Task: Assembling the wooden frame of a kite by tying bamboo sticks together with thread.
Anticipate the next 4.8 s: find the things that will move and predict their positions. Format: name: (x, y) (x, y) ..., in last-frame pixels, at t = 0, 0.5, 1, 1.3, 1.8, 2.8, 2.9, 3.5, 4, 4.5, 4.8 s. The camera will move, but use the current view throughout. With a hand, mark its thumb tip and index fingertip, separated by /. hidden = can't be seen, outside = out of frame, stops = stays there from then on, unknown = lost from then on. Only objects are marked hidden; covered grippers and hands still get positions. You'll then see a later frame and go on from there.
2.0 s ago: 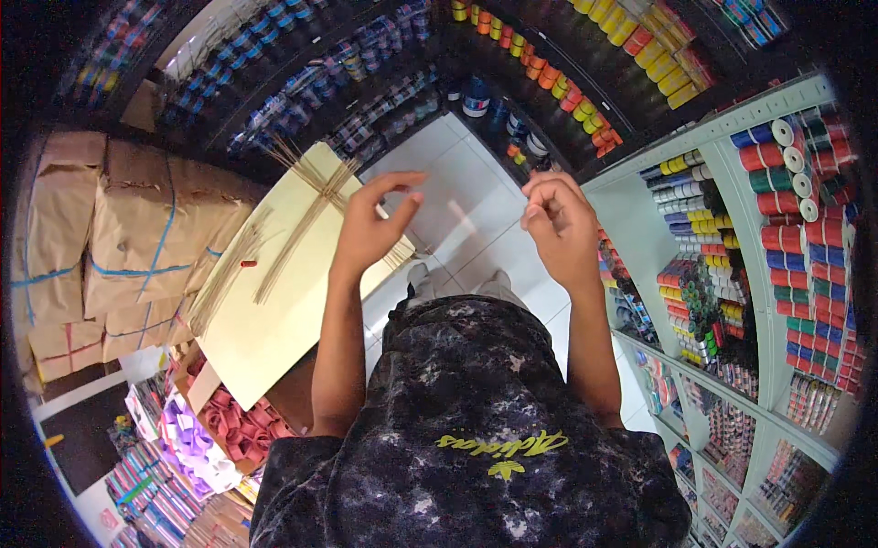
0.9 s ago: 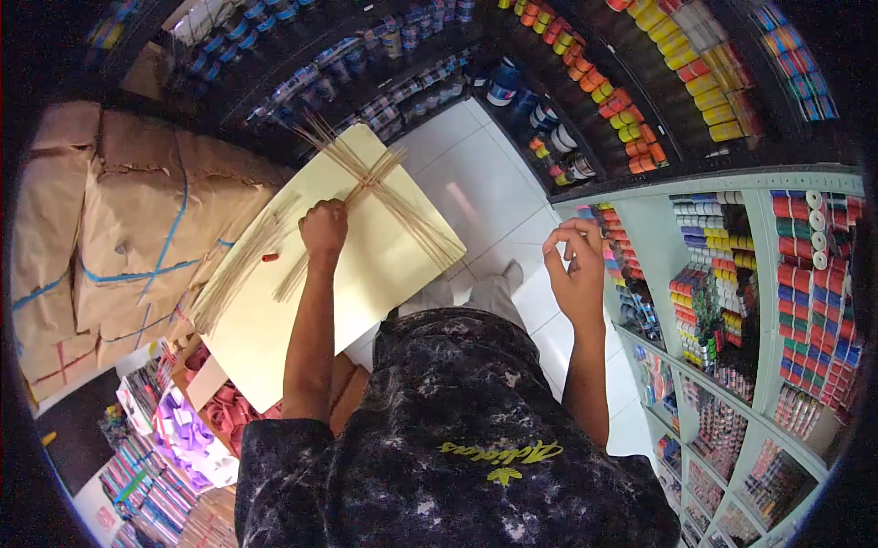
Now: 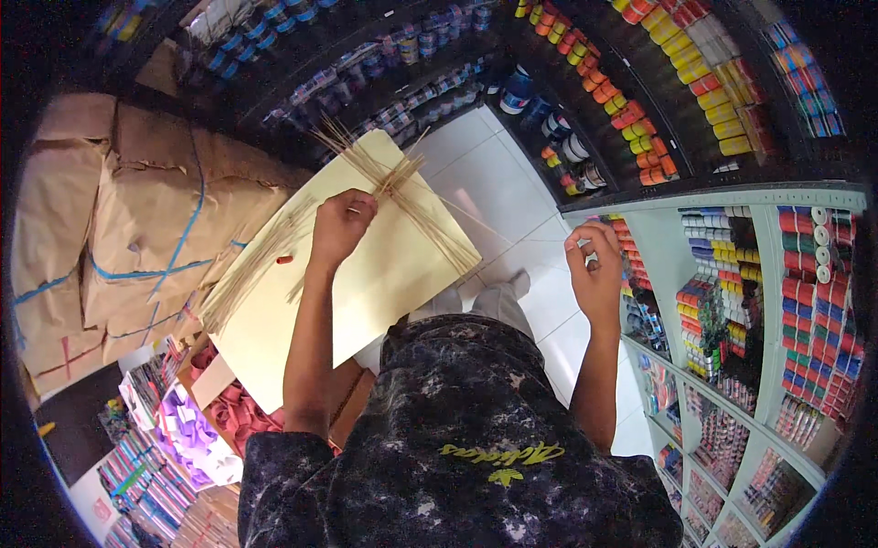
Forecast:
crossed bamboo kite frame: (388, 184) (436, 119) (515, 81) (487, 83) (397, 138) (418, 316) (423, 318) (402, 333) (414, 338) (444, 341) (430, 342)
thin white thread: (551, 241) hidden hidden hidden (602, 276) hidden hidden (607, 293) (597, 298) (600, 291) (599, 289)
left hand: (368, 208)/(372, 206) (431, 174)/(430, 169) (536, 143)/(531, 137) (516, 134)/(512, 130) (421, 161)/(422, 159) (558, 280)/(559, 278) (560, 282)/(562, 281) (558, 293)/(558, 292) (576, 306)/(579, 285) (593, 299)/(595, 282) (589, 296)/(589, 293)
right hand: (570, 245)/(573, 241) (596, 252)/(598, 246) (593, 279)/(593, 275) (602, 289)/(599, 287) (611, 288)/(610, 284) (613, 300)/(614, 294) (618, 300)/(619, 296) (615, 303)/(615, 294) (605, 298)/(610, 293) (610, 294)/(615, 290) (609, 291)/(614, 286)

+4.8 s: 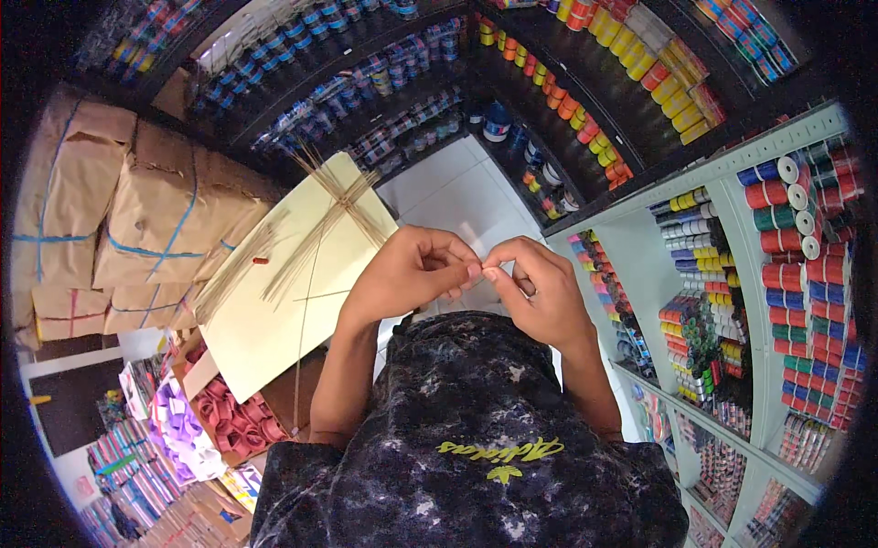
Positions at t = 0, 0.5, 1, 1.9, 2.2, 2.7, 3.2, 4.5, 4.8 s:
crossed bamboo kite frame: (306, 297) (306, 269) (308, 264) (303, 257) (292, 259) (287, 235) (281, 261) (293, 267) (314, 286)
left hand: (471, 274)/(475, 273) (470, 275)/(476, 274) (471, 276)/(474, 273) (464, 272)/(469, 268) (463, 263)/(466, 261) (464, 278)/(469, 270) (462, 272)/(462, 268) (456, 285)/(460, 280) (456, 270)/(460, 266)
right hand: (493, 269)/(496, 263) (493, 273)/(496, 265) (493, 275)/(496, 270) (487, 272)/(493, 263) (484, 273)/(490, 266) (489, 271)/(490, 263) (478, 278)/(482, 272) stops

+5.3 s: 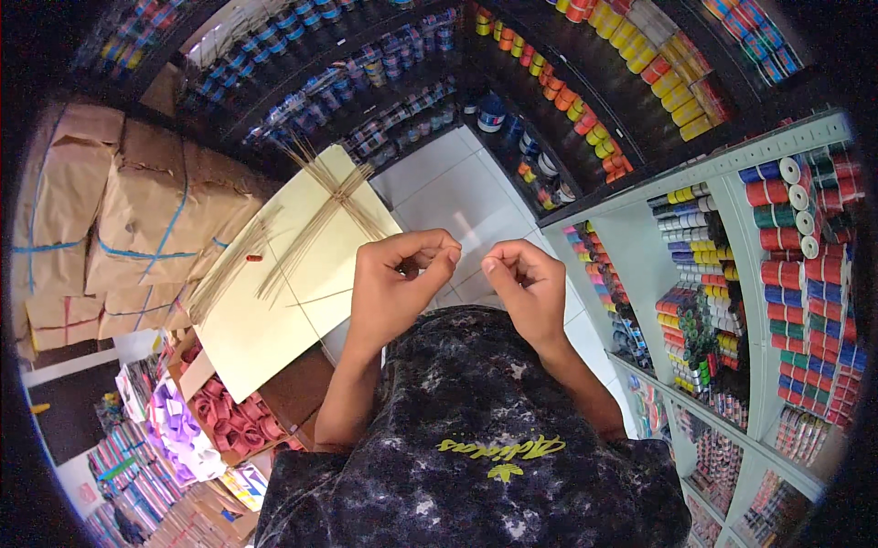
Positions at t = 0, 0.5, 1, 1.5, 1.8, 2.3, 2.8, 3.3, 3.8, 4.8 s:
crossed bamboo kite frame: (299, 304) (310, 301) (292, 298) (325, 304) (316, 296) (301, 280) (305, 286) (318, 289) (324, 300) (318, 301)
thin white thread: (471, 256) (470, 253) (479, 253) (483, 264) (483, 270) (480, 274) (479, 271) stops
left hand: (453, 256)/(451, 256) (458, 255)/(456, 253) (468, 262)/(468, 254) (472, 268)/(474, 261) (473, 272)/(474, 259) (468, 279)/(473, 265) (465, 276)/(469, 264) (465, 275)/(466, 264) (461, 267)/(464, 259) (454, 268)/(457, 258)
right hand: (486, 263)/(487, 264) (475, 261)/(473, 258) (487, 255)/(478, 255) (487, 263)/(484, 262) (487, 270)/(488, 269) (482, 277)/(477, 273) (480, 274)/(479, 274) (481, 272)/(478, 277) (478, 277)/(480, 280) (487, 273)/(493, 275)

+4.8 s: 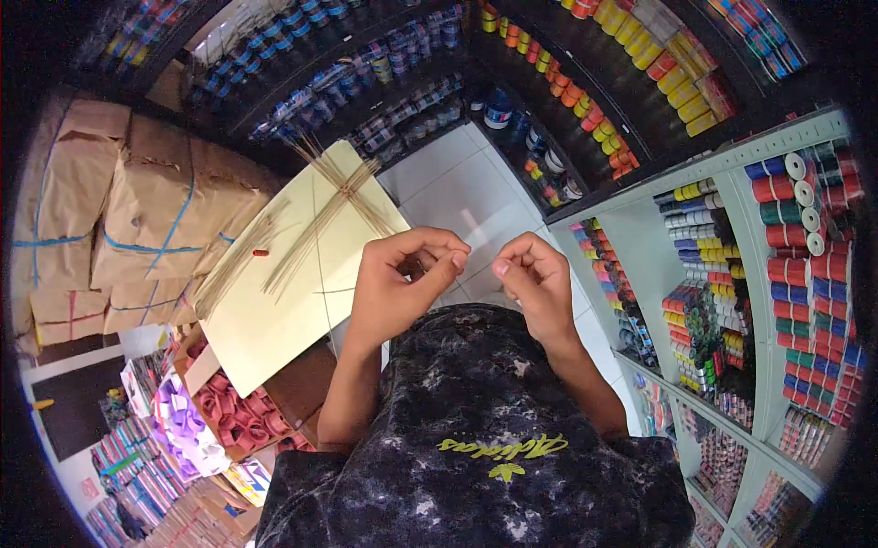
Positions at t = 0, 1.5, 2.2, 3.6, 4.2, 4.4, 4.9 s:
crossed bamboo kite frame: (324, 292) (344, 322) (332, 312) (334, 343) (338, 334) (337, 330) (340, 318)
left hand: (460, 259)/(464, 250) (481, 268)/(483, 247) (480, 273)/(484, 262) (465, 266)/(470, 258) (471, 277)/(475, 268) (467, 276)/(471, 267) (464, 272)/(462, 270)
right hand: (494, 265)/(500, 268) (499, 260)/(493, 260) (495, 269)/(491, 271) (483, 280)/(474, 278) (485, 282)/(483, 230) (475, 287)/(469, 259) (485, 274)/(487, 273)

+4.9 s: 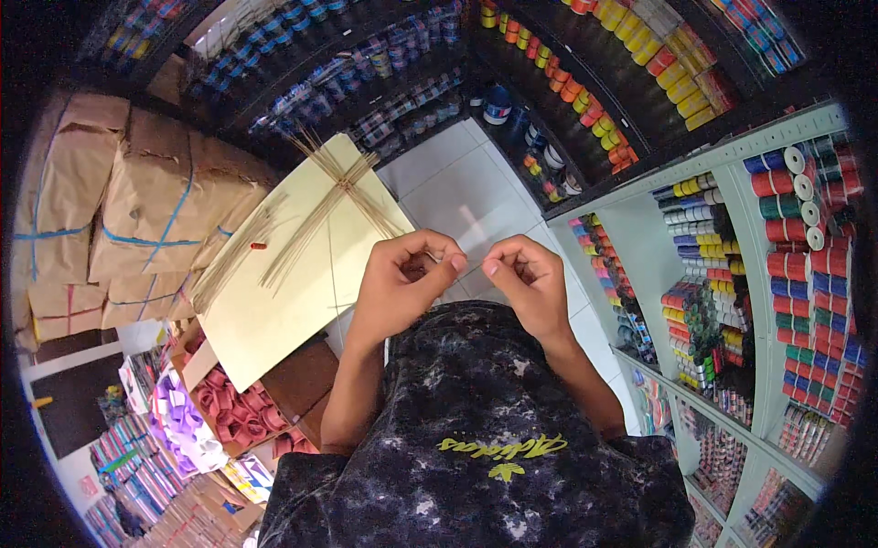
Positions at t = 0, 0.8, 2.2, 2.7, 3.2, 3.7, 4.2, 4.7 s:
crossed bamboo kite frame: (336, 307) (335, 314) (323, 292) (329, 297) (343, 300) (334, 294) (341, 298) (341, 300)

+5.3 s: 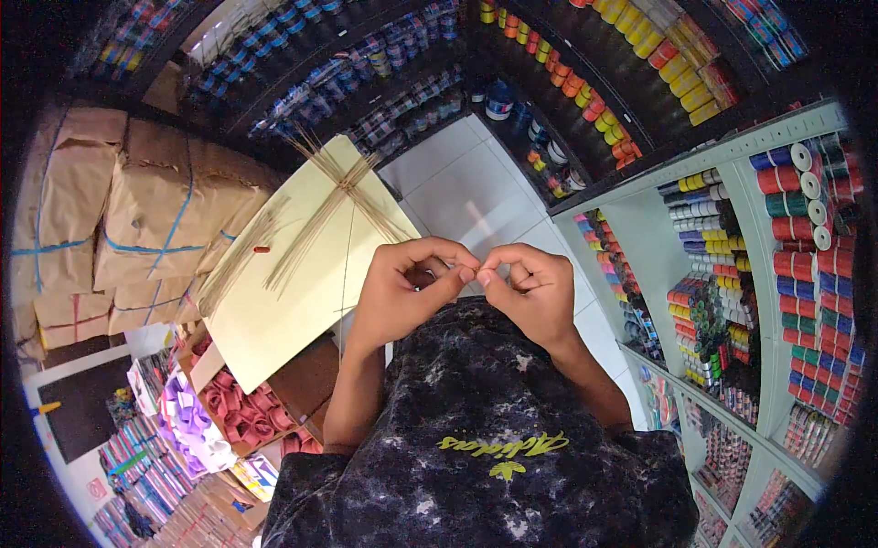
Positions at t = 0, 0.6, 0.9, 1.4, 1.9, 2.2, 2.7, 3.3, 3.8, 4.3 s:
crossed bamboo kite frame: (343, 310) (347, 311) (350, 304) (351, 298) (348, 296) (344, 296) (342, 302) (357, 311) (336, 333) (320, 334)
thin white thread: (477, 271) (479, 266) (479, 266) (479, 273) (477, 281) (474, 282) (470, 283) (467, 286) (462, 276) (458, 278)
left hand: (467, 274)/(470, 262) (465, 272)/(470, 262) (465, 269)/(470, 261) (467, 273)/(471, 274) (465, 285)/(469, 284) (462, 290)/(469, 289) (459, 291)/(465, 292) (450, 287)/(459, 288) (441, 283)/(448, 278) (440, 277)/(448, 274)
right hand: (482, 277)/(487, 269) (487, 272)/(490, 262) (488, 269)/(491, 260) (488, 271)/(492, 262) (484, 274)/(489, 273) (482, 278)/(487, 277) (479, 280)/(484, 275) (478, 283)/(484, 274) (483, 280)/(485, 262) (469, 292)/(466, 236)

